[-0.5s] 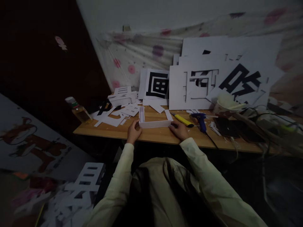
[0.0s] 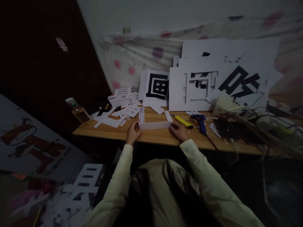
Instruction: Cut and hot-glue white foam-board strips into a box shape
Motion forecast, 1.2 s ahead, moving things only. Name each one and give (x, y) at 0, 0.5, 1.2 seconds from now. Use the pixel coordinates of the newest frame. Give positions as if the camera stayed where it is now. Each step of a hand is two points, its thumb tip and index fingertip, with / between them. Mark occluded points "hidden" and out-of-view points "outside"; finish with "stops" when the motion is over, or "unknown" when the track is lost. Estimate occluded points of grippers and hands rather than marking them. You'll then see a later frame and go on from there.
right hand: (168, 126)/(169, 125) (168, 126)/(169, 125) (179, 126)/(175, 123)

